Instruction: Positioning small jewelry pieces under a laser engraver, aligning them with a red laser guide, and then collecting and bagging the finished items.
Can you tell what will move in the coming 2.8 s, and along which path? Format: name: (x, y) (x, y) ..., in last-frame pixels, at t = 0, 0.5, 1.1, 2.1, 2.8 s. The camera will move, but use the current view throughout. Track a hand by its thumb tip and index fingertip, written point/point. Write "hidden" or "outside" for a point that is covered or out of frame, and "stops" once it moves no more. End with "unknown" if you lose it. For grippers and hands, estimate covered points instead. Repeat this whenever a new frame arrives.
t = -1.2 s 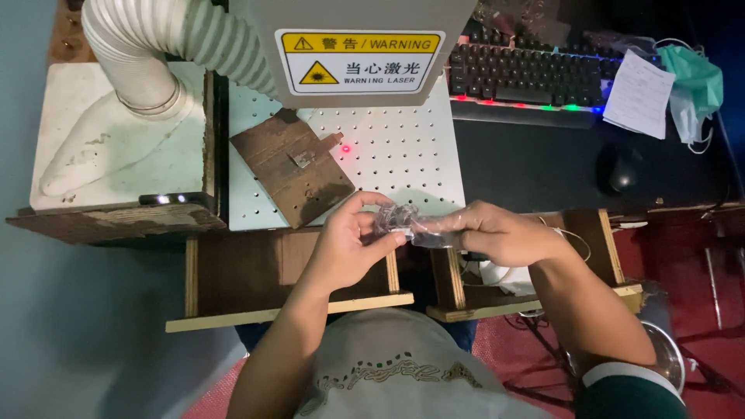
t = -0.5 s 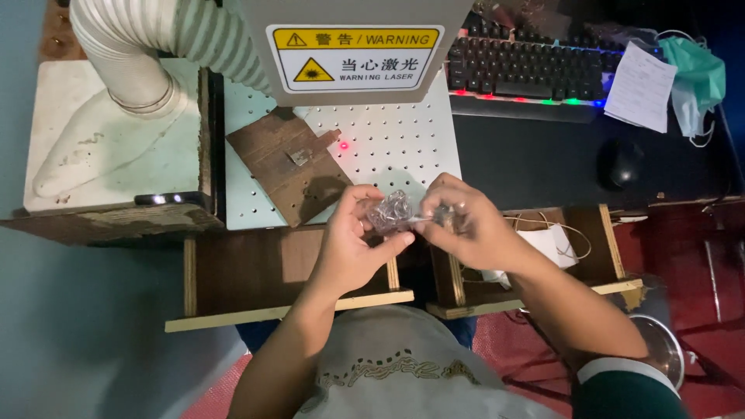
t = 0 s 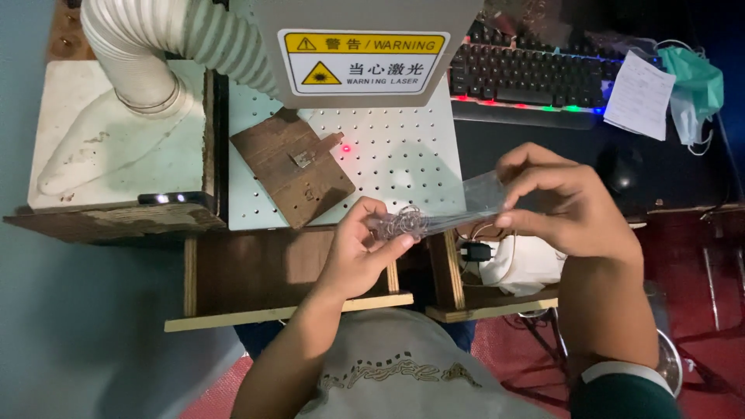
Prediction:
clear plastic bag of silver jewelry: (417, 218) (418, 223) (386, 226) (360, 234) (355, 228)
small white paper slip: (475, 216) (483, 223) (496, 213) hidden hidden
left hand: (408, 239)/(389, 223) (405, 240)/(388, 223) (373, 242)/(371, 227) (353, 255)/(347, 235) (353, 251)/(351, 236)
right hand: (497, 226)/(501, 213) (495, 234)/(516, 228) (492, 227)/(498, 229) (437, 74)/(430, 58) (431, 99)/(428, 102)

